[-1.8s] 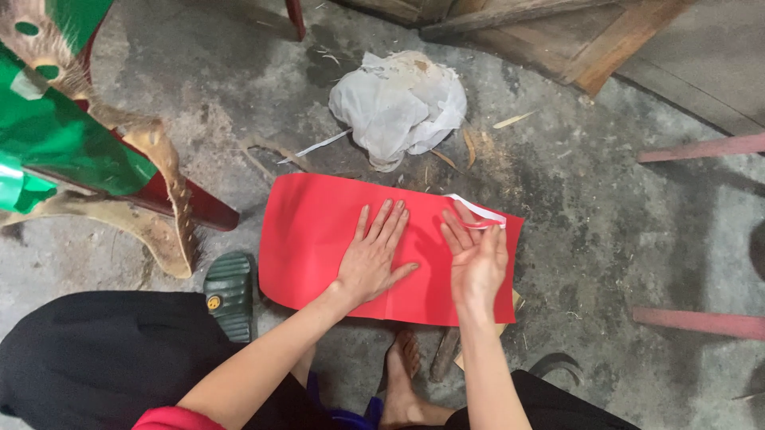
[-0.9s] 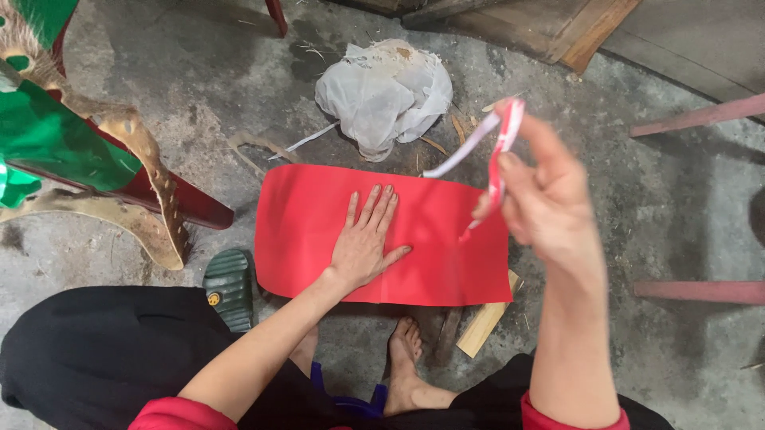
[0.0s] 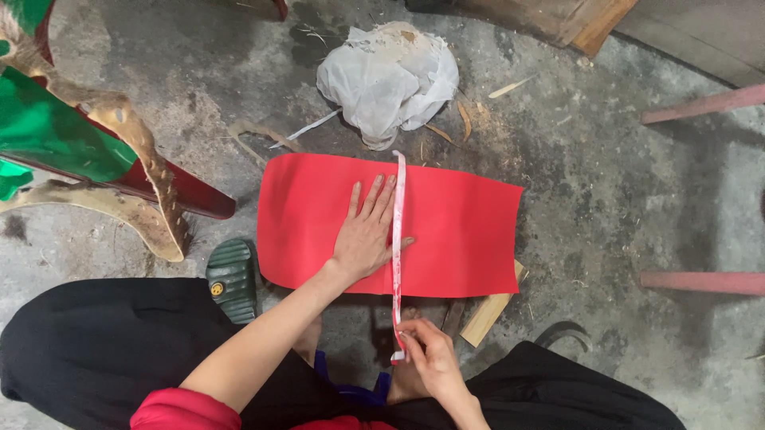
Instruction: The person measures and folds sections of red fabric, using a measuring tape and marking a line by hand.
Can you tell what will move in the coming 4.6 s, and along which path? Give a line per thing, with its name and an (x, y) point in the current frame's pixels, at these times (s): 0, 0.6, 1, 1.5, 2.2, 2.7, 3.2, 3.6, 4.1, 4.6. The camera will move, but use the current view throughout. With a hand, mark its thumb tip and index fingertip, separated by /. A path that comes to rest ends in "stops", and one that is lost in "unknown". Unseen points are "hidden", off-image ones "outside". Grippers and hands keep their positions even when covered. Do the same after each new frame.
white and pink measuring tape: (397, 253) (399, 233) (399, 233) (421, 233) (421, 234) (414, 252) (420, 276) (417, 261) (414, 236) (413, 232)
right hand: (405, 336)/(396, 331) (396, 342)/(406, 338) (414, 202)/(421, 204) (429, 183)/(434, 179) (425, 195)/(423, 176) (409, 184)/(406, 158) (401, 181)/(402, 159) (399, 178)/(399, 164) stops

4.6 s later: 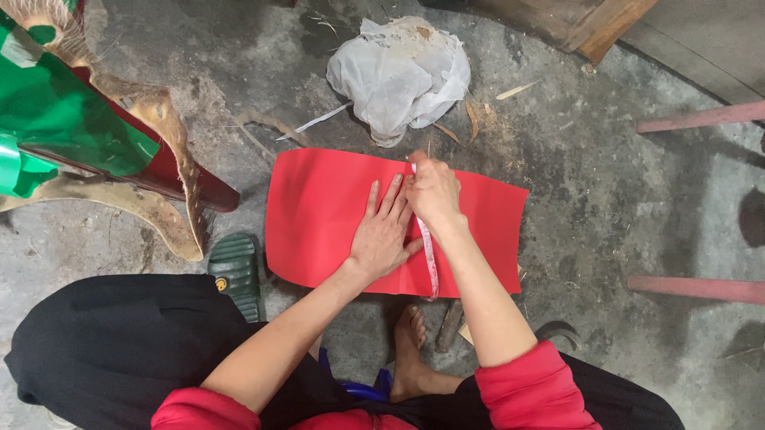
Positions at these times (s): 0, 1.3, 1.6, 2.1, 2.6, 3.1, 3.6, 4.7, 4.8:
white and pink measuring tape: (426, 234) (429, 231) (435, 231) (411, 232) stops
right hand: (413, 178)/(410, 164) (405, 179)/(412, 166) (400, 186)/(412, 166) (417, 160)/(415, 163) (415, 162)/(414, 167) (412, 169)/(410, 167) (413, 169)/(411, 167) (414, 165)/(413, 154) (418, 159)/(418, 148)

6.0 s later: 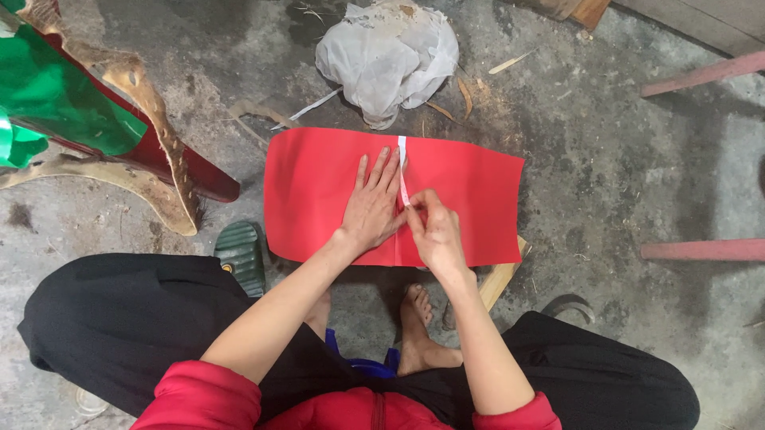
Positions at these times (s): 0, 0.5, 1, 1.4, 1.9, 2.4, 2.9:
white and pink measuring tape: (405, 197) (411, 200) (417, 211) (412, 214) (413, 212) (406, 214) (404, 215)
right hand: (409, 209)/(410, 206) (414, 211)/(416, 210) (412, 246)/(414, 226) (405, 276)/(410, 260) (409, 266)/(412, 261) (406, 270)/(409, 265) (397, 268)/(403, 259)

